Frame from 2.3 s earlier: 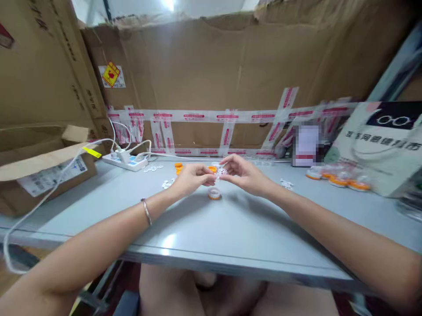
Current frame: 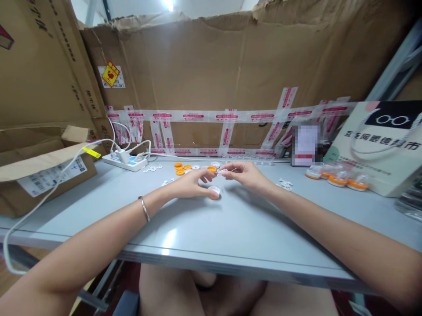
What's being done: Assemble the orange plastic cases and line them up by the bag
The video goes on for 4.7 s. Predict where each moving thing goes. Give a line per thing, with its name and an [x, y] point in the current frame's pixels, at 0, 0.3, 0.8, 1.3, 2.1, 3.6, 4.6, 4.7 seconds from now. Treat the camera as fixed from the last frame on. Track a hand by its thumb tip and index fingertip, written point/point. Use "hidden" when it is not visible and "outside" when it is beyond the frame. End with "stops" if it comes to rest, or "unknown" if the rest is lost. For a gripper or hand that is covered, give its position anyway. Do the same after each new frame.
white lens basket: [221, 173] [219, 175] [215, 180] [215, 183] [214, 185] [217, 182] [220, 184] [221, 184]
clear plastic case cover: hidden hidden hidden hidden hidden [222, 152] [220, 182] [221, 182]
left hand: [218, 196]/[217, 180] [218, 196]/[214, 188] [218, 195]/[216, 186] [220, 195]/[217, 188] [219, 194]/[214, 190] [223, 196]/[215, 188] [225, 193]/[223, 186] [225, 193]/[224, 186]
right hand: [220, 174]/[218, 171] [220, 176]/[213, 174] [216, 182]/[215, 181] [215, 183]/[214, 184] [215, 185]/[215, 185] [223, 150]/[224, 145] [223, 183]/[217, 177] [223, 184]/[217, 178]

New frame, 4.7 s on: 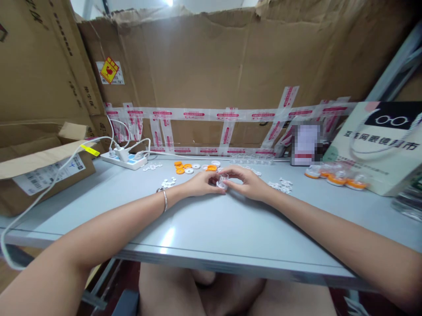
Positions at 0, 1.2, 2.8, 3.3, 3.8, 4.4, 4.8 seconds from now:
orange case base with white insert: [222, 187] [236, 179] [329, 180] stops
white lens basket: [222, 183] [237, 170] hidden hidden hidden hidden hidden
clear plastic case cover: [223, 181] [238, 165] [330, 172] stops
left hand: [226, 191]/[225, 184] [237, 178]/[239, 179] [214, 159]/[212, 153] [182, 140]/[182, 139] [156, 161]/[154, 162] [186, 165]/[187, 167] [230, 202]/[232, 204]
right hand: [225, 182]/[218, 177] [244, 165]/[240, 160] [323, 172]/[331, 169] [323, 176]/[324, 169] [312, 149]/[327, 140] [290, 142]/[291, 143] [273, 150]/[273, 151]

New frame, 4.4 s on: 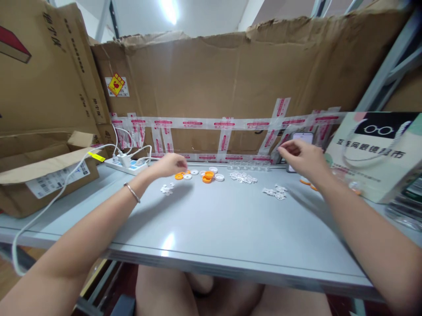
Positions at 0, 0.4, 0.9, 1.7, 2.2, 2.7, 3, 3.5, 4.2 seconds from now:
orange round case lid: hidden hidden hidden [223, 207] [223, 207] [221, 200] [221, 199] [221, 200] [217, 196]
left hand: [183, 171]/[185, 173] [223, 206]/[225, 209] [181, 180]/[178, 177] [225, 213]/[227, 206] [176, 176]/[175, 174] [152, 187]/[152, 186] [152, 188]/[152, 187] [154, 184]/[154, 185] [217, 192]/[216, 193]
right hand: [280, 151]/[281, 151] [265, 157]/[264, 158] [252, 165]/[254, 167] [243, 172]/[244, 175] [227, 215]/[223, 202] [221, 205]/[219, 200] [221, 205]/[219, 200] [221, 205]/[219, 200] [217, 201]/[216, 197]

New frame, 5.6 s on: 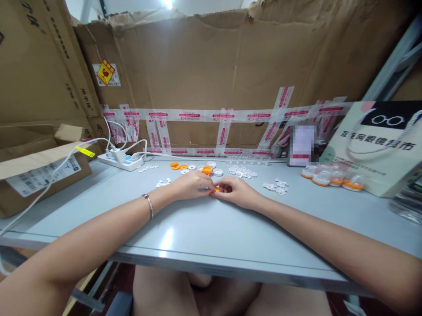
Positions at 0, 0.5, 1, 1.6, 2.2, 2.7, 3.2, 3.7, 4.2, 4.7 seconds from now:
left hand: [212, 191]/[215, 194] [211, 187]/[213, 189] [209, 190]/[212, 189] [209, 189]/[215, 191] [209, 189]/[216, 191] [208, 191]/[215, 193] [207, 187]/[213, 189] [205, 183]/[210, 182] [204, 182]/[210, 181] [197, 175]/[201, 169]
right hand: [213, 194]/[211, 192] [213, 194]/[210, 190] [215, 192]/[214, 185] [216, 191]/[214, 189] [216, 190]/[213, 190] [216, 191]/[215, 194] [218, 186]/[217, 186] [241, 172]/[243, 173] [239, 176]/[239, 174] [239, 177]/[238, 175]

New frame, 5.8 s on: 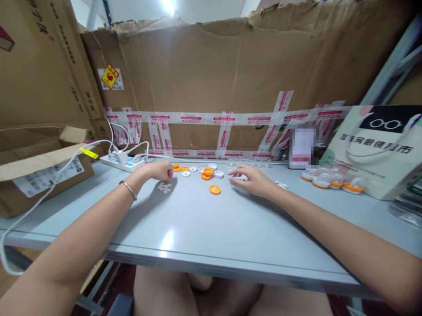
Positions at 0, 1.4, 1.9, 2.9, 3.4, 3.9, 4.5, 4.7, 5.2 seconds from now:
small white gear: hidden hidden hidden [194, 172] [213, 183] [213, 189] [213, 193] stops
left hand: [168, 180]/[170, 180] [198, 174]/[202, 176] [169, 173]/[171, 176] [191, 177]/[192, 177] [217, 182]/[210, 174] [213, 192]/[214, 193] [205, 198]/[215, 202] stops
right hand: [231, 179]/[228, 177] [216, 194]/[212, 190] [218, 195]/[213, 193] [218, 188]/[215, 178] [220, 189]/[214, 189] [221, 184]/[220, 186] [219, 193]/[216, 195] [219, 194]/[216, 196] [222, 197]/[217, 199]

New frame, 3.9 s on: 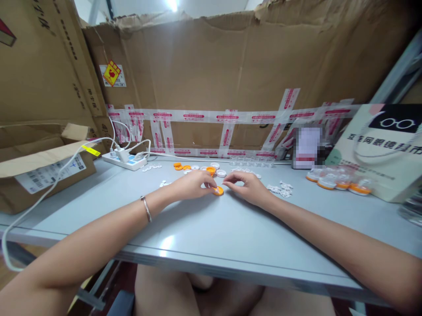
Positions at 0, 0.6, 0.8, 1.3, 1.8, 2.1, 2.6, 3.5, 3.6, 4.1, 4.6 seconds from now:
left hand: [216, 191]/[217, 192] [208, 197]/[219, 202] [207, 197]/[218, 202] [206, 197]/[217, 201] [209, 198]/[214, 202] [212, 190]/[214, 192] [217, 198]/[212, 195] [211, 193]/[209, 198] [212, 195]/[209, 199] [209, 195]/[210, 198] [198, 166]/[200, 166]
right hand: [225, 183]/[223, 185] [223, 192]/[219, 194] [223, 193]/[219, 195] [226, 196]/[221, 198] [222, 199]/[219, 193] [222, 199]/[220, 190] [220, 200]/[221, 200] [219, 200]/[221, 201] [219, 200]/[221, 201] [219, 200]/[219, 198] [221, 192]/[224, 182]

